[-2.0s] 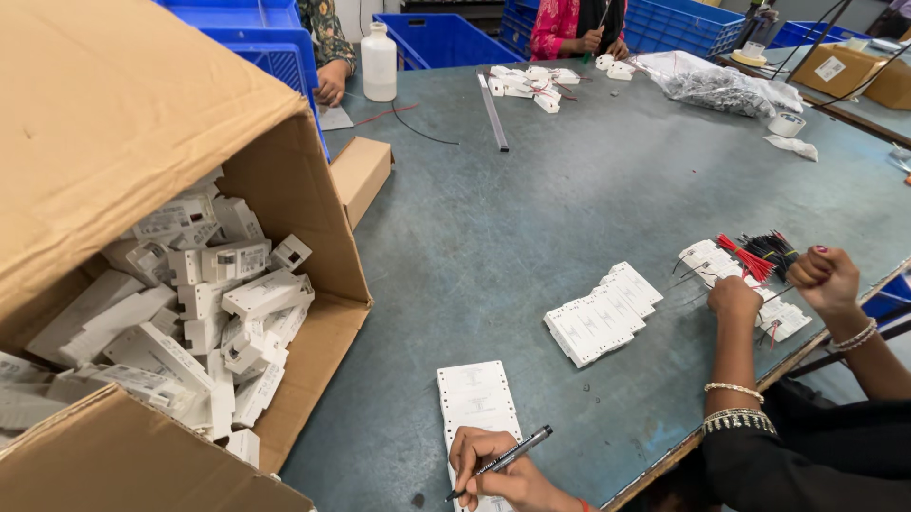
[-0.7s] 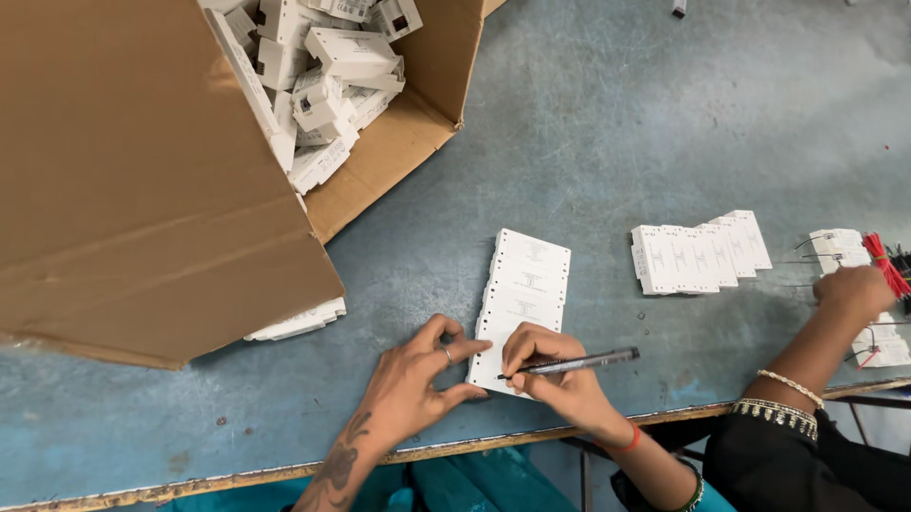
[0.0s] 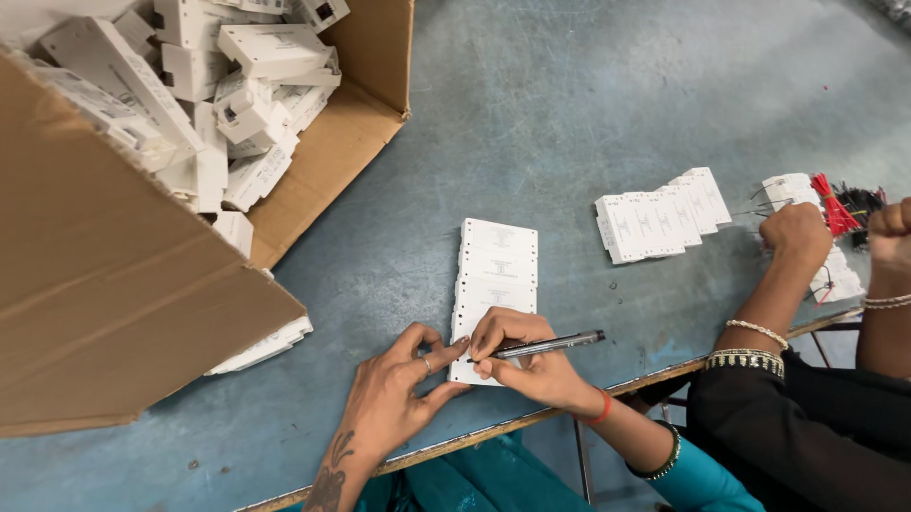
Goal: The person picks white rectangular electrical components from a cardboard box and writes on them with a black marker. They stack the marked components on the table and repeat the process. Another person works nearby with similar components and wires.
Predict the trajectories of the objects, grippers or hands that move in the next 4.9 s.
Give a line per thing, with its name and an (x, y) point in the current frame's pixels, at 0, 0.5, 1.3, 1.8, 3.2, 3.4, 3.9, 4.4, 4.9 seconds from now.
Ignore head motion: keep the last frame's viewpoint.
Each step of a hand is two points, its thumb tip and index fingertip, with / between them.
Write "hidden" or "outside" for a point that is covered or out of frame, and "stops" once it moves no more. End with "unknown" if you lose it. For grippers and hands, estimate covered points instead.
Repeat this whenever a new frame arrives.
black marker: (538, 346) (536, 361) (530, 366) (531, 364) (535, 359) (532, 360) (548, 342) (532, 322) (534, 327)
left hand: (466, 392)/(465, 345) (461, 393)/(466, 344) (460, 389)/(464, 342) (459, 390)/(464, 342) (457, 393)/(461, 346) (457, 394)/(461, 346) (459, 394)/(458, 337) (462, 391)/(456, 328) (463, 391)/(454, 329)
right hand: (482, 369)/(491, 363) (478, 374)/(490, 368) (472, 374)/(483, 370) (474, 373)/(483, 368) (476, 369)/(485, 365) (475, 368)/(481, 362) (490, 356)/(497, 354) (480, 339)/(488, 332) (479, 341)/(490, 335)

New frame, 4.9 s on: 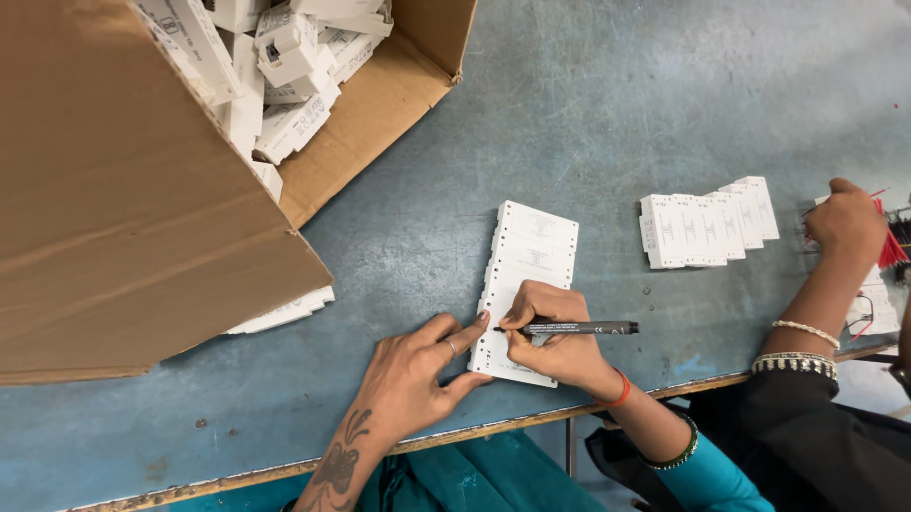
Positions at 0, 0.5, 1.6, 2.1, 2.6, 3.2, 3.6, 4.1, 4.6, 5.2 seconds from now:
black marker: (569, 327) (568, 329) (571, 327) (573, 325) (584, 287) stops
left hand: (488, 385)/(485, 318) (487, 386)/(485, 319) (488, 386)/(485, 320) (488, 385)/(486, 318) (459, 324)/(487, 287) (451, 326)/(490, 292) stops
right hand: (509, 334)/(522, 329) (510, 334)/(520, 329) (512, 328)/(520, 323) (514, 327)/(524, 325) (522, 295)/(532, 292) (516, 299)/(529, 294) (519, 296)/(531, 292) stops

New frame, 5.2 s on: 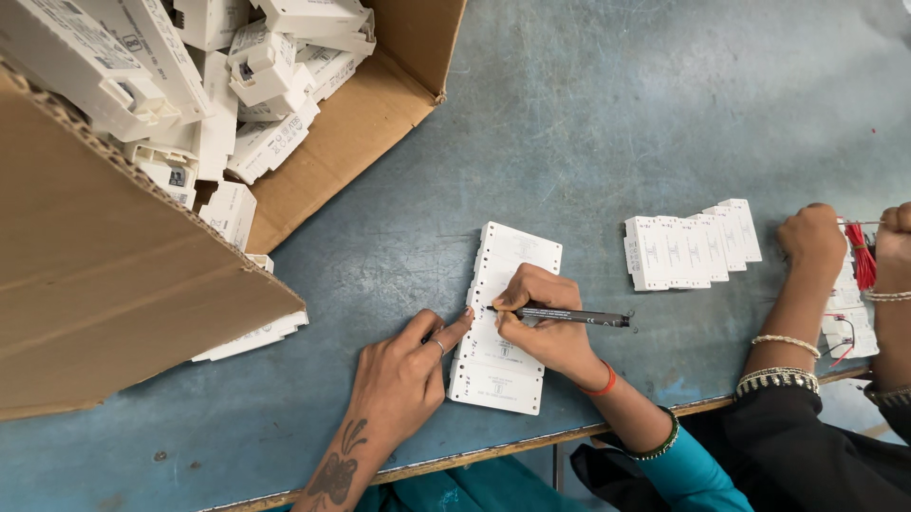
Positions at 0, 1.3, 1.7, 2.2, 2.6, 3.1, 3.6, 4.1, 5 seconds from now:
black marker: (561, 314) (561, 272) (561, 272) (564, 271) (564, 270) (566, 268) (580, 260) (571, 230) (562, 238)
left hand: (432, 352)/(470, 315) (445, 312)/(481, 268) (446, 313)/(481, 269) (444, 313)/(481, 269) (444, 313)/(481, 269) (446, 312)/(481, 269) (440, 299)/(479, 255) (447, 266)/(490, 223) (446, 268)/(487, 226)
right hand: (501, 314)/(511, 313) (507, 279)/(517, 276) (508, 277)/(518, 275) (509, 273)/(517, 273) (508, 272)/(516, 269) (508, 268)/(517, 267) (522, 262)/(533, 262) (516, 237)/(517, 235) (512, 243)/(512, 241)

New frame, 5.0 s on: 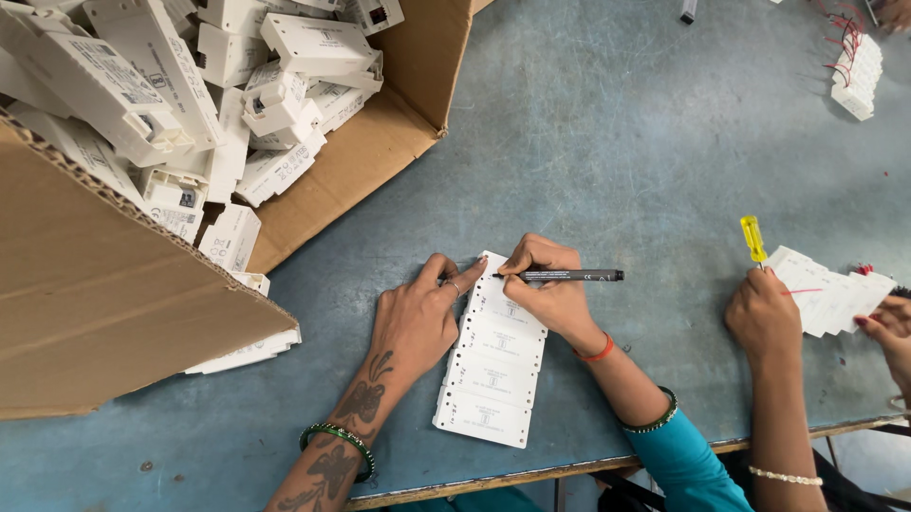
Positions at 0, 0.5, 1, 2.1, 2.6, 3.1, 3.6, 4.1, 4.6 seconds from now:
black marker: (559, 274) (561, 273) (559, 272) (600, 258) (584, 283) (716, 270) (344, 408) (556, 395) (378, 85)
row of white components: (495, 348) (495, 348) (495, 348) (495, 348) (530, 335) (682, 295) (667, 282) stops
white rectangular component: (249, 351) (249, 351) (249, 351) (249, 351) (249, 351) (249, 351) (228, 396) (389, 406) (389, 406)
white rectangular component: (377, 14) (377, 14) (377, 14) (377, 14) (377, 14) (377, 14) (377, 14) (377, 14) (354, 5)
left hand: (445, 302)/(485, 262) (443, 303)/(483, 261) (445, 301)/(484, 259) (438, 313)/(466, 269) (519, 425)/(495, 327) (516, 382)/(519, 354) (177, 479)/(164, 452) (317, 419)/(317, 392) (297, 398)/(300, 380)
right hand: (510, 279)/(510, 277) (510, 276)/(510, 272) (511, 272)/(511, 270) (546, 248)/(542, 250) (578, 272)/(558, 248) (692, 242)/(680, 218) (280, 399)/(296, 360) (500, 336)/(484, 306) (393, 27)/outside

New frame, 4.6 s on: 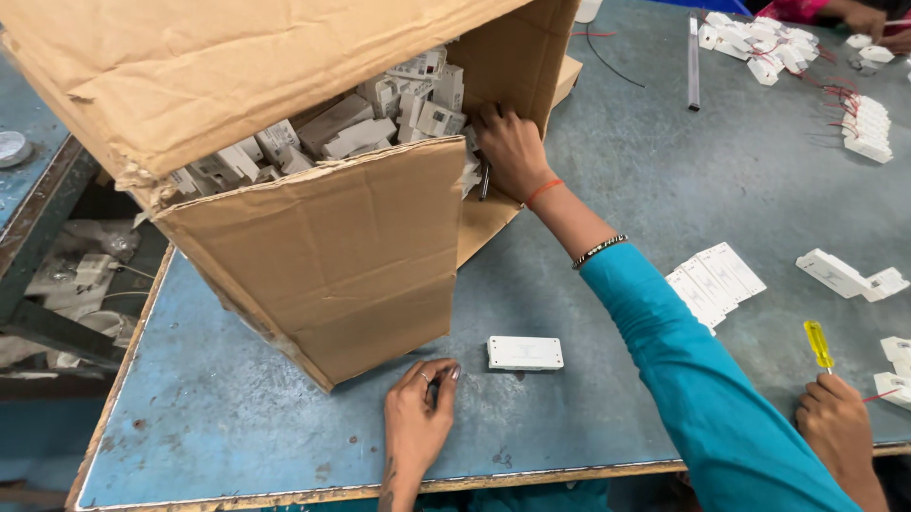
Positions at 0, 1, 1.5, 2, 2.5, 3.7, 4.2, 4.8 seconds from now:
black marker: (484, 178) (508, 230) (516, 188) (611, 315) (582, 283) (599, 252) (588, 298) (600, 313)
white rectangular component: (524, 353) (524, 353) (524, 353) (524, 353) (524, 353) (524, 353) (522, 370) (543, 389)
white rectangular component: (471, 137) (548, 368) stops
white rectangular component: hidden hidden (477, 170) (554, 267) (544, 277) (549, 335) stops
white rectangular component: hidden hidden hidden hidden hidden (538, 268) (542, 296) (542, 307)
left hand: (451, 374)/(450, 364) (449, 367)/(451, 359) (446, 367)/(447, 360) (448, 371)/(449, 364) (449, 372)/(450, 364) (450, 366)/(450, 359) (483, 382)/(461, 344) (549, 410)/(506, 332)
right hand: (492, 145)/(478, 112) (478, 240)/(488, 203) (485, 190)/(472, 149) (587, 285)/(557, 283) (545, 284)/(550, 268) (561, 254)/(569, 261) (554, 300)/(557, 291) (564, 309)/(552, 294)

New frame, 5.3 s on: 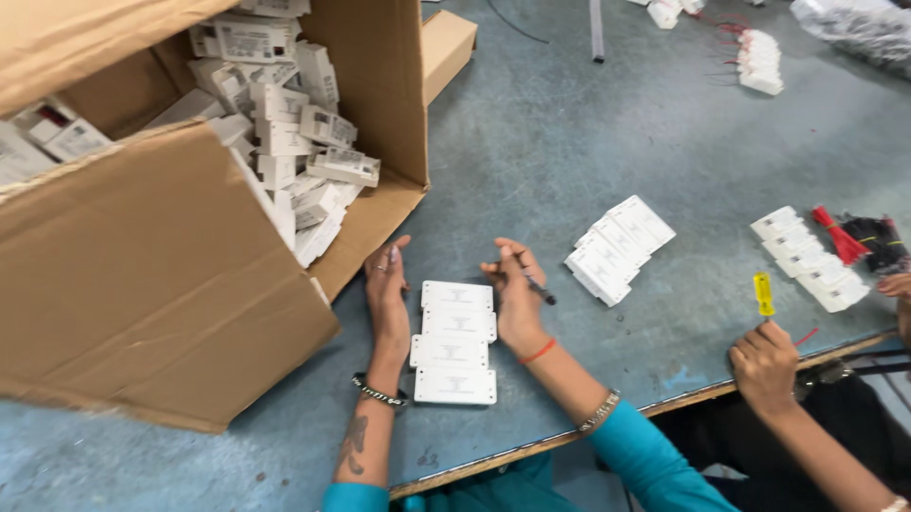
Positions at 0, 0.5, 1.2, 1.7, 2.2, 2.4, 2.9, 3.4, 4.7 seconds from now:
black marker: (535, 286) (499, 282) (512, 263) (419, 263) (407, 174) (498, 205) (515, 282) (506, 276) (452, 375)
white rectangular component: hidden hidden hidden hidden (349, 188) (439, 217) (459, 271) (454, 276) (451, 275)
left hand: (396, 251)/(410, 240) (428, 263)/(430, 258) (380, 253)/(409, 239) (402, 299)/(405, 293) (393, 301)/(396, 297) (397, 299)/(398, 296) (399, 302)/(402, 297) stops
right hand: (504, 246)/(494, 241) (464, 262)/(457, 259) (477, 238)/(470, 236) (381, 232)/(383, 212) (369, 189)/(382, 184) (449, 204)/(458, 219) (473, 287)/(471, 265) (470, 275)/(466, 259) (398, 335)/(403, 323)

